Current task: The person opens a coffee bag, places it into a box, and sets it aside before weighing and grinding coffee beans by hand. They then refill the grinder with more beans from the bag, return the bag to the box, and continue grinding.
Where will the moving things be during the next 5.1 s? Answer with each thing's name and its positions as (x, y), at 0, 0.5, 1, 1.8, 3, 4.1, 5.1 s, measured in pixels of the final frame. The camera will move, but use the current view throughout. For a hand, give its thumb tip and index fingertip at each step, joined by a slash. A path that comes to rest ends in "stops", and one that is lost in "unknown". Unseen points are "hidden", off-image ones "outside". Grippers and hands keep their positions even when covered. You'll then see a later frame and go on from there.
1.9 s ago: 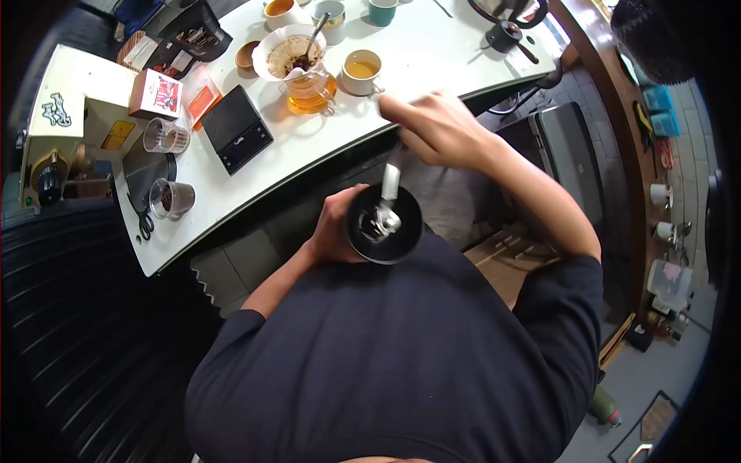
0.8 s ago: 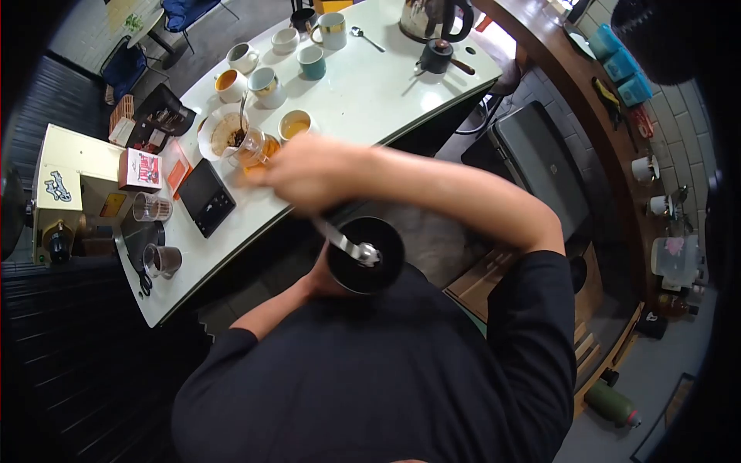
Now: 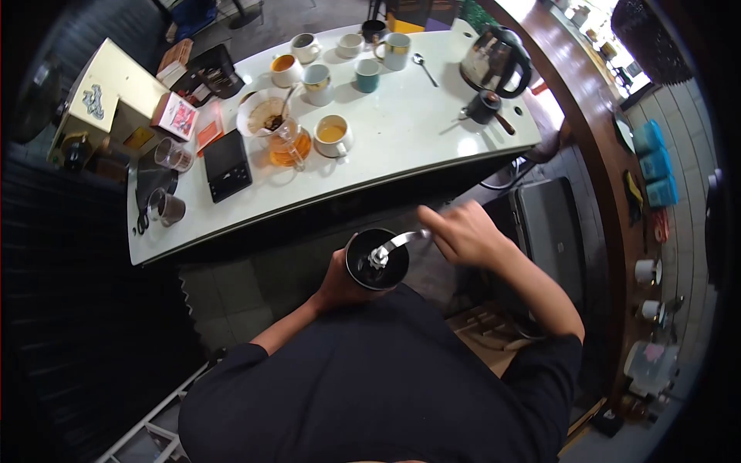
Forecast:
black hand-crank coffee grinder: (376, 260) (378, 249) (316, 195) (367, 186) (338, 170) (315, 163) (299, 89)
left hand: (394, 276)/(382, 247) (382, 259)/(375, 224) (338, 219)/(326, 192) (377, 217)/(367, 176) (360, 188)/(350, 171) (342, 175)/(322, 147) (316, 133)/(303, 112)
right hand: (436, 235)/(430, 221) (284, 228)/(259, 213) (371, 229)/(362, 221) (384, 123)/(375, 114) (398, 145)/(380, 135) (361, 112)/(356, 100) (264, 132)/(246, 127)

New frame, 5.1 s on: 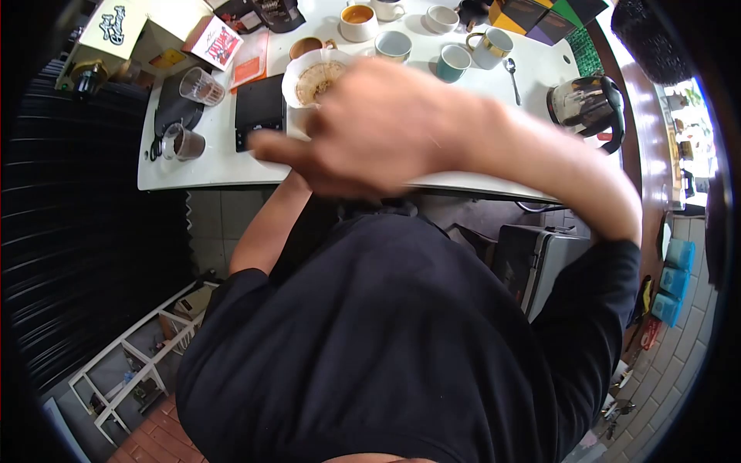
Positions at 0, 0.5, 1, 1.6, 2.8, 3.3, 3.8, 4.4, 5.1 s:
black hand-crank coffee grinder: (380, 89) (389, 29) (431, 73) (435, 187) (383, 162) (447, 208) (430, 194) (398, 182) (386, 185)
left hand: (379, 134)/(370, 98) (380, 1)/(445, 16) (456, 79)/(460, 50) (430, 245)/(431, 176) (409, 195)/(398, 155) (434, 214)/(427, 167) (430, 253)/(433, 185) (413, 215)/(406, 180) (406, 214)/(396, 177)
right hand: (318, 159)/(293, 141) outside outside (302, 153)/(283, 131) (468, 190)/(475, 173) (333, 198)/(330, 175) (406, 92)/(403, 81) (473, 205)/(473, 189) (439, 257)/(439, 241)

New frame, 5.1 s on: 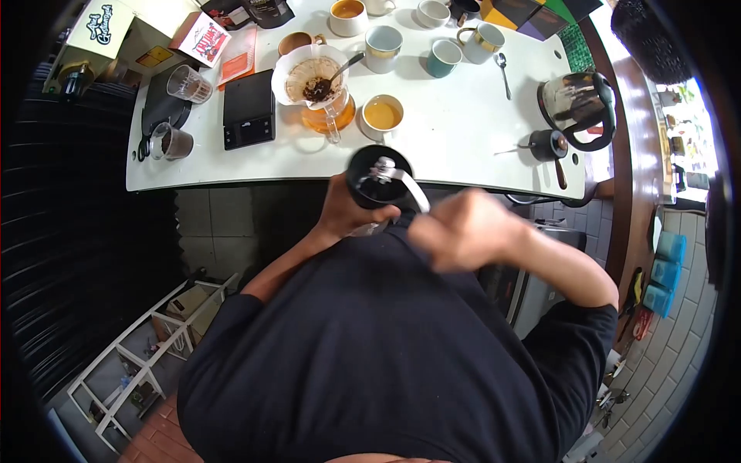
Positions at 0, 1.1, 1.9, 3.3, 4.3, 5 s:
black hand-crank coffee grinder: (379, 182) (414, 216) (375, 216) (382, 254) (334, 180) (314, 161)
left hand: (399, 211)/(388, 173) (404, 244)/(393, 200) (394, 244)/(383, 205) (381, 261)/(372, 199) (356, 218)/(344, 172) (354, 189)/(327, 134)
right hand: (433, 254)/(433, 238) (349, 308)/(342, 285) (397, 305)/(392, 290) (282, 250)/(257, 224) (414, 167)/(417, 156) (390, 214)/(407, 215)

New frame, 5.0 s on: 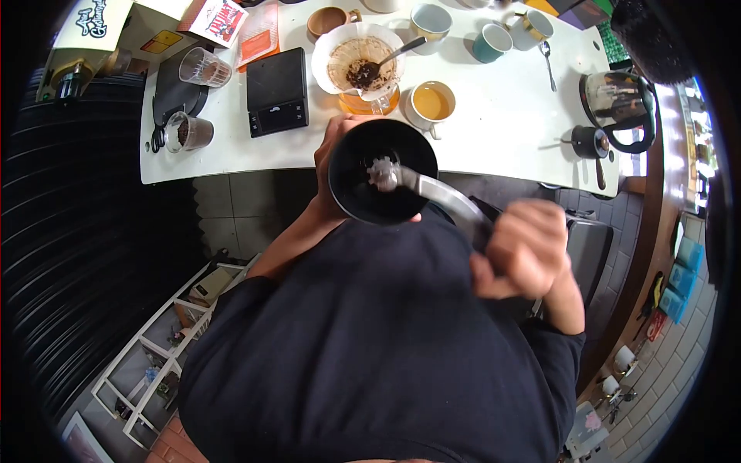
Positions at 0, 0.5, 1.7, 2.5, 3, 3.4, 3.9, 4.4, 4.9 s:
black hand-crank coffee grinder: (382, 171) (372, 158) outside (588, 90) (552, 109) (537, 95) (533, 89) (528, 87) (524, 95)
left hand: (421, 200)/(391, 136) (378, 120)/(357, 99) unknown
right hand: (474, 242)/(496, 249) (437, 270)/(459, 284) unknown

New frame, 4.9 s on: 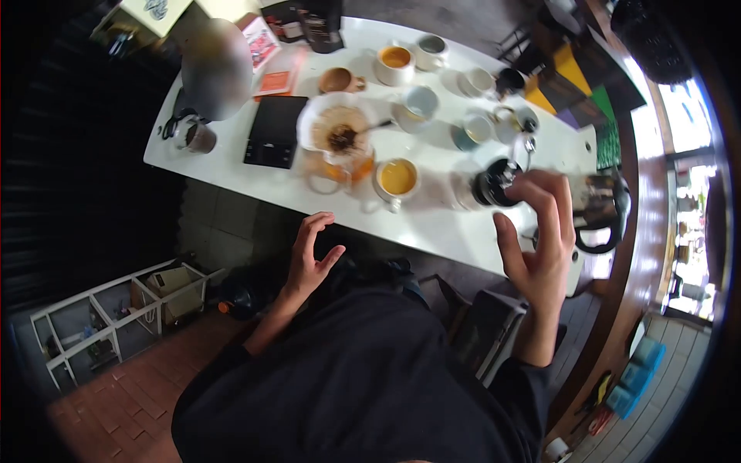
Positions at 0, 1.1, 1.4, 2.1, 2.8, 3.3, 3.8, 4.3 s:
red and white coffee box: (258, 42) (251, 38) (235, 26) (237, 64) (241, 82) (223, 91) (225, 102) (218, 110)
white coffee bag: hidden hidden hidden (226, 58) (230, 74) (194, 58) (230, 40) (243, 57)
left hand: (348, 247)/(333, 218) (213, 156)/(213, 147) (212, 78)/(174, 61) (238, 89)/(200, 52) (236, 99)/(209, 61) (222, 106)/(189, 80) (221, 113)/(189, 105) (212, 120)/(186, 112)
right hand: (493, 211)/(507, 190) (248, 32)/(234, 23) (230, 23)/(220, 9) (221, 18)/(201, 12) (233, 82)/(231, 73) (213, 36)/(211, 29) (256, 10)/(253, 2) (276, 31)/(277, 18)

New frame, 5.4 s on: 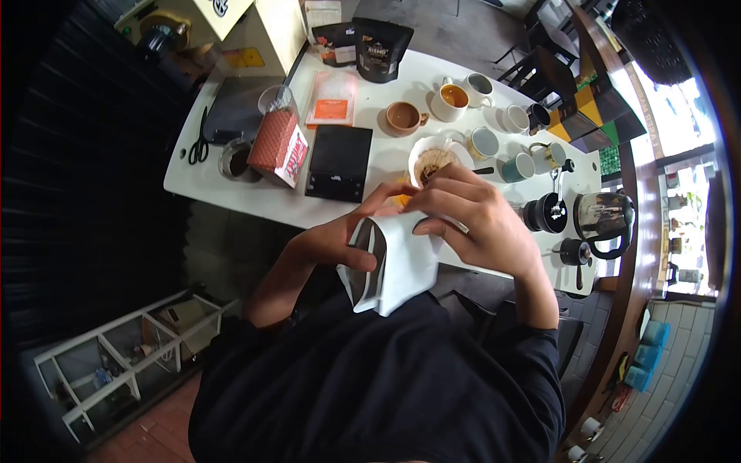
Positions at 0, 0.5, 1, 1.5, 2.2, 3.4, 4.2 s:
white coffee bag: (391, 259) (466, 282) (495, 275) (501, 299) (510, 255) (507, 267) (548, 278)
left hand: (375, 267)/(411, 190) (445, 278)/(445, 234) (463, 302)/(462, 249) (543, 293)/(529, 243) (528, 271)/(529, 223) (505, 255)/(483, 258) (521, 327)/(556, 246)
right hand: (420, 235)/(413, 205) (505, 285)/(509, 279) (527, 262)/(544, 249) (522, 280)/(531, 268) (508, 261)/(518, 252) (516, 282)/(515, 269) (564, 297)/(569, 288)

